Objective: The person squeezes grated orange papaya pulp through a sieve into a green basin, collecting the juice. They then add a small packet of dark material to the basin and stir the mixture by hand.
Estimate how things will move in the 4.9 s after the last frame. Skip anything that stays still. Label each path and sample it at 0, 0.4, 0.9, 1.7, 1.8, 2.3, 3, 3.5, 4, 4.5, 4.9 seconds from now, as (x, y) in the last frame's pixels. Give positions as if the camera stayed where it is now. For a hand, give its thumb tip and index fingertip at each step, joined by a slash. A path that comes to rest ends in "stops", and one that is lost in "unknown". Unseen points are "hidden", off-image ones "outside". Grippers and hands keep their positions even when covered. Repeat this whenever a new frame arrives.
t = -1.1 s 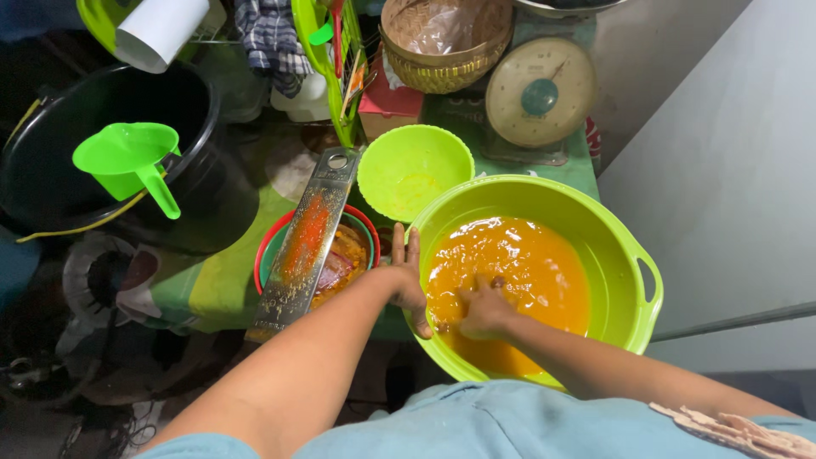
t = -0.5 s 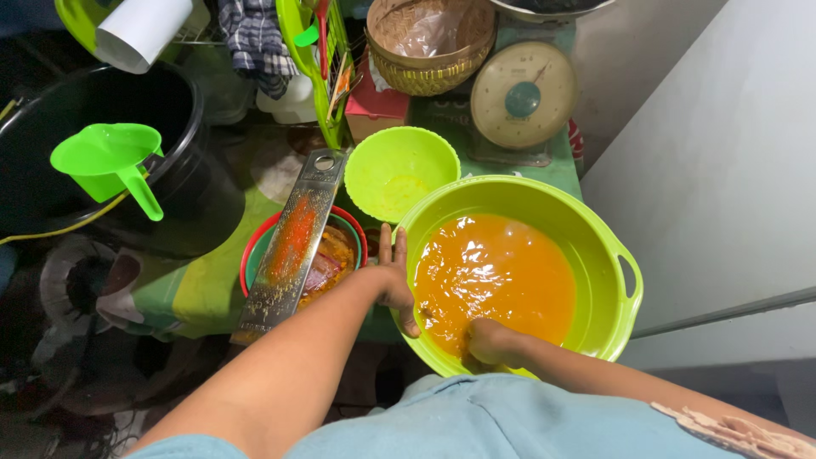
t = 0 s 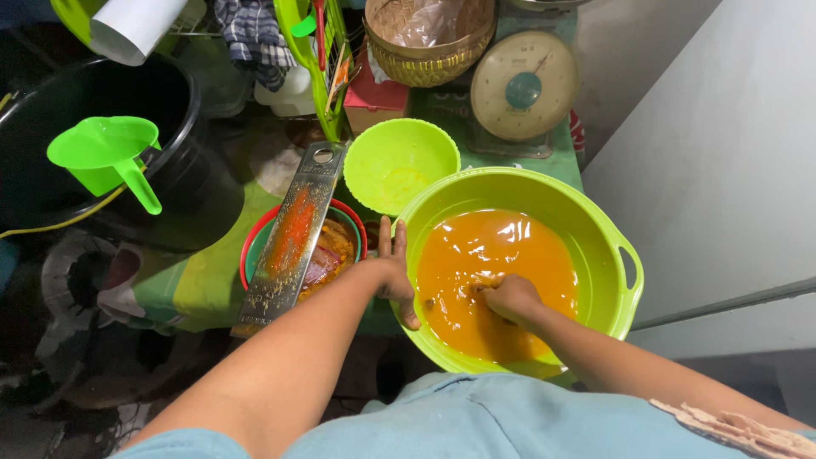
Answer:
dark brown pulp clump: (486, 286) (494, 282) (501, 275) (510, 273) (510, 274) (507, 262) hidden hidden (470, 347) (506, 302) hidden
right hand: (482, 292)/(488, 305) (497, 287)/(497, 289) (503, 291)/(496, 290) (514, 286)/(511, 283) (514, 286)/(512, 283) (511, 271)/(506, 262) (462, 262)/(485, 244) (447, 332)/(454, 311) (468, 362)/(468, 359) (503, 290)/(496, 292) (514, 283)/(524, 300)

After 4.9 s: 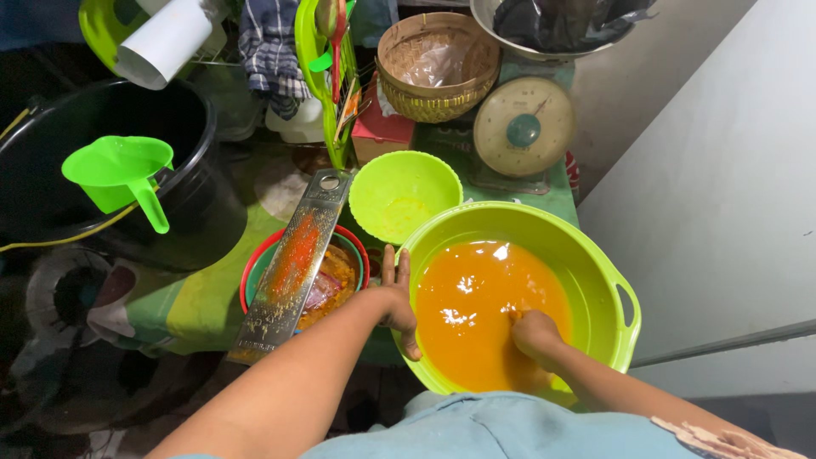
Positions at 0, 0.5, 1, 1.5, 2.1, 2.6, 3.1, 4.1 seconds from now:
right hand: (511, 314)/(520, 331) (525, 314)/(524, 313) (516, 320)/(521, 318) (499, 375)/(506, 347) (483, 384)/(480, 381) (499, 305)/(491, 278) (519, 332)/(519, 299) (467, 323)/(465, 327)

